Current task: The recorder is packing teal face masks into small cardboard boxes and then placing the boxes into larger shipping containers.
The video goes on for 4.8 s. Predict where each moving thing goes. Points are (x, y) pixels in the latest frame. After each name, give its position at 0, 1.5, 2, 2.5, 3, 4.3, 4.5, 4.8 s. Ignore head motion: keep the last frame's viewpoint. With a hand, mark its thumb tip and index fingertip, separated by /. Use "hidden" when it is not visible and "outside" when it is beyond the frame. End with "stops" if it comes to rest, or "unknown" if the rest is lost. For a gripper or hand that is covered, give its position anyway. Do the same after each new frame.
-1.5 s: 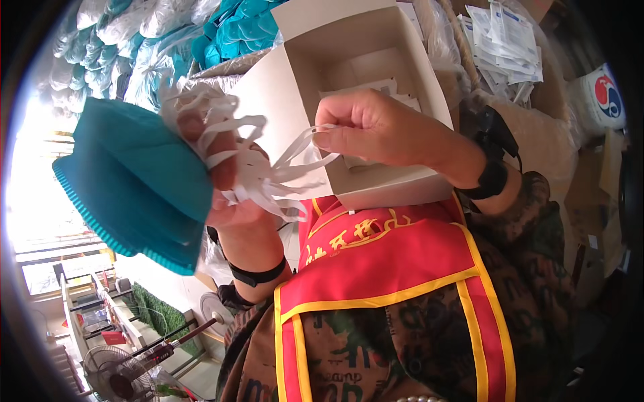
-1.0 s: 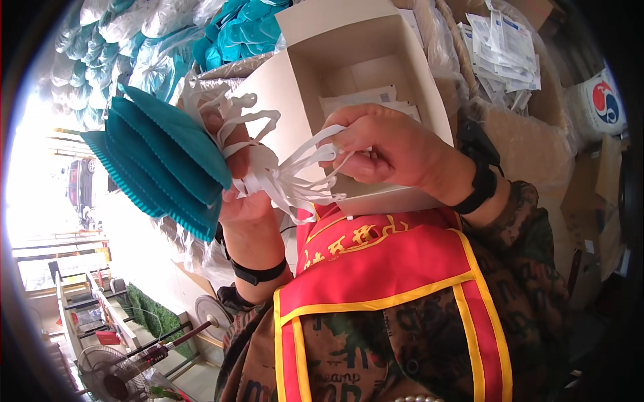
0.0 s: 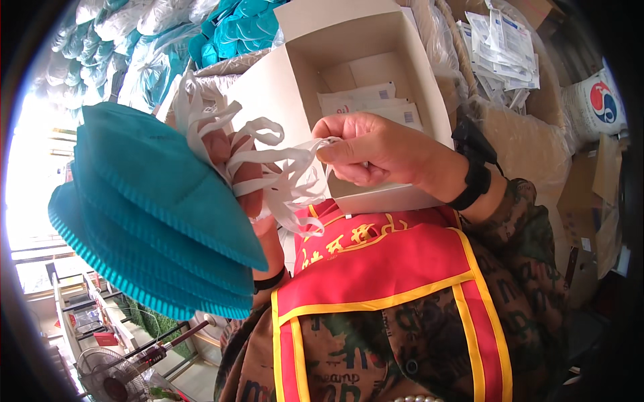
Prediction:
thick stack of teal face masks: (156, 211) (203, 173) (224, 147) (311, 133) (372, 120) (363, 104) (386, 170) (396, 232)
bunch of white elastic straps: (272, 171) hidden hidden hidden (379, 189) (380, 143) (403, 215) (417, 304)
left hand: (181, 191)/(194, 142) (187, 179)/(177, 160) (239, 146)/(228, 131) (315, 149)/(311, 127) (368, 144)/(359, 120) (324, 132)/(332, 99) (361, 186)/(364, 150) (374, 252)/(384, 236)
right hand: (320, 145)/(317, 158) (519, 175)/(515, 186) (536, 210)/(530, 212) (541, 172)/(530, 168) (409, 151)/(401, 113) (398, 193)/(389, 172) (409, 243)/(407, 213) (419, 346)/(447, 305)

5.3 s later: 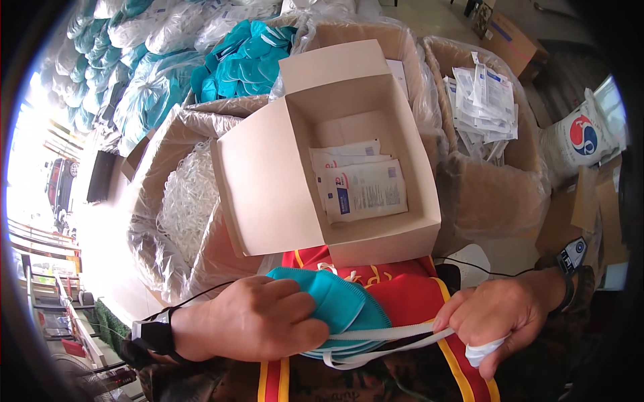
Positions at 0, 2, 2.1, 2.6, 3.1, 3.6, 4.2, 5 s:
thick stack of teal face masks: (330, 312) (350, 173) (358, 170) (331, 162) (322, 242) (313, 317) (282, 188) (345, 217)
bunch of white elastic straps: (473, 347) (386, 249) (385, 250) (377, 217) (376, 231) (439, 326) (443, 176) (381, 197)
left hand: (300, 333)/(300, 330) (348, 202)/(337, 167) (348, 214)/(342, 174) (323, 185)/(340, 176) (335, 243)/(343, 220) (280, 341)/(275, 340) (280, 228)/(318, 214) (342, 238)/(333, 214)
right hand: (484, 381)/(481, 359) (391, 187)/(364, 151) (393, 182)/(367, 145) (395, 140)/(368, 157) (385, 247)/(385, 231) (459, 336)/(464, 318) (449, 164)/(425, 157) (378, 222)/(379, 209)

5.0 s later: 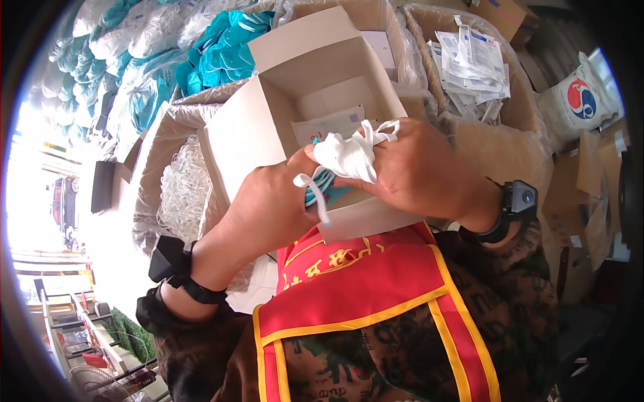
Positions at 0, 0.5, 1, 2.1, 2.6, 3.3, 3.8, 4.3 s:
thick stack of teal face masks: (322, 184) (316, 301) (164, 236) (293, 180) (300, 177) (197, 76) hidden hidden
bunch of white elastic straps: (350, 156) (446, 294) (497, 197) (341, 142) (339, 155) (416, 166) (369, 130) (294, 158)
left hand: (322, 205)/(310, 181) (285, 332)/(280, 327) (188, 270)/(178, 263) (283, 205)/(272, 185) (301, 206)/(288, 177) (187, 74)/(189, 72) (254, 97)/(254, 85) (297, 177)/(288, 132)
right hand: (351, 182)/(351, 169) (440, 308)/(433, 296) (489, 232)/(484, 214) (329, 177)/(325, 160) (326, 199)/(314, 176) (409, 202)/(399, 187) (362, 148)/(354, 144) (297, 189)/(280, 177)

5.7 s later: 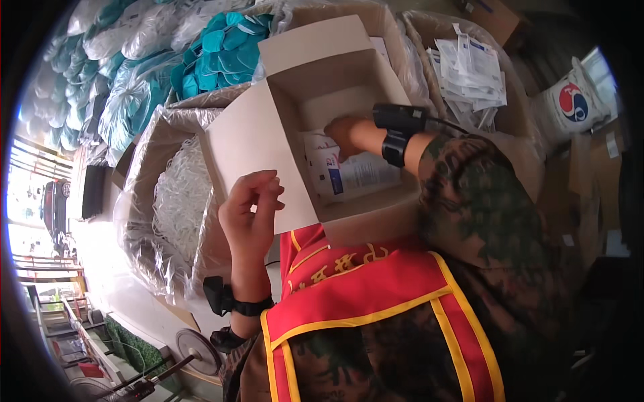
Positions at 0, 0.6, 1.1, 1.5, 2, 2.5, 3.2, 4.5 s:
pair of white printed mask pouches: (357, 169) (367, 168) (354, 168) (369, 184) (352, 172) (358, 200) (357, 205) (363, 230)
thin stack of teal face masks: hidden hidden hidden hidden (363, 196) hidden hidden (323, 203)
left hand: (271, 183)/(272, 175) (317, 170)/(301, 147) (313, 163)/(311, 165) (333, 172)/(326, 186) (271, 147)/(282, 167) (313, 180)/(314, 179) (309, 170)/(310, 172) (324, 215)/(312, 194)
right hand: (344, 156)/(335, 135) (358, 153)/(347, 137) (359, 154)/(355, 134) (354, 178)/(359, 166) (357, 270)/(357, 267) (345, 174)/(344, 160) (345, 199)/(347, 192) (357, 223)/(348, 175)

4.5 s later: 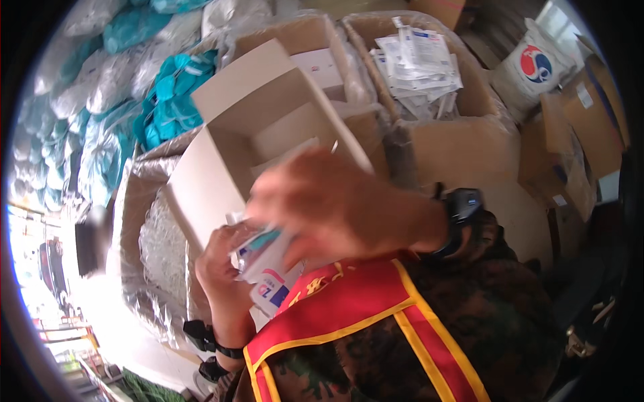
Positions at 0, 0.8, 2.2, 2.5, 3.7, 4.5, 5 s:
pair of white printed mask pouches: (270, 271) (366, 136) (432, 65) stops
single white printed mask pouch: (277, 169) (277, 169) (277, 169) (277, 169) (297, 193) (327, 202) (348, 197)
thin stack of teal face masks: (262, 241) (206, 193) (201, 200) (178, 298) (251, 270) (201, 235) (269, 293)
left hand: (271, 249)/(257, 231) (183, 227)/(173, 205) (138, 240)/(159, 214) (111, 270)/(134, 282) (245, 218)/(218, 197) (182, 192)/(190, 199) (247, 235)/(249, 224)
right hand: (292, 255)/(266, 216) (423, 123)/(424, 121) (246, 188)/(239, 174) (213, 187)/(222, 179) (275, 185)/(278, 176) (286, 258)/(277, 244) (294, 224)/(281, 207)

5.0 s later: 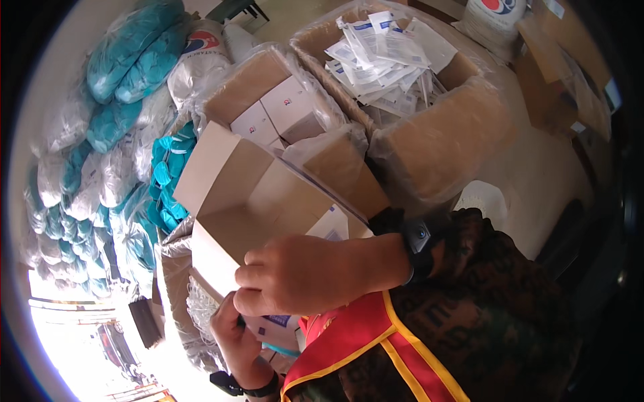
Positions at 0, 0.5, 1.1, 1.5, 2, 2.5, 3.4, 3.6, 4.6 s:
single white printed mask pouch: (302, 276) (297, 309) (381, 49) (253, 257) stops
thin stack of teal face masks: (282, 350) (262, 350) (239, 349) (238, 326) (188, 289) (198, 299) (138, 333) (270, 392) (247, 333)
single teal face mask: hidden hidden (212, 288) (213, 305) (191, 291) (199, 300) (139, 332) (270, 392) (247, 333)
left hand: (251, 309)/(250, 300) (265, 321)/(268, 308) (194, 312)/(181, 300) (162, 295)/(183, 292) (161, 326)/(158, 283) (228, 335)/(236, 288) (154, 345)/(145, 308) (256, 378)/(256, 363) (225, 345)/(215, 336)
right hand: (271, 304)/(255, 295) (270, 316)/(259, 312) (372, 7)/(373, 6) (240, 316)/(205, 298) (221, 283)/(182, 268) (214, 290)/(180, 273) (287, 302)/(286, 296) (311, 308)/(304, 299) (409, 294)/(417, 279)

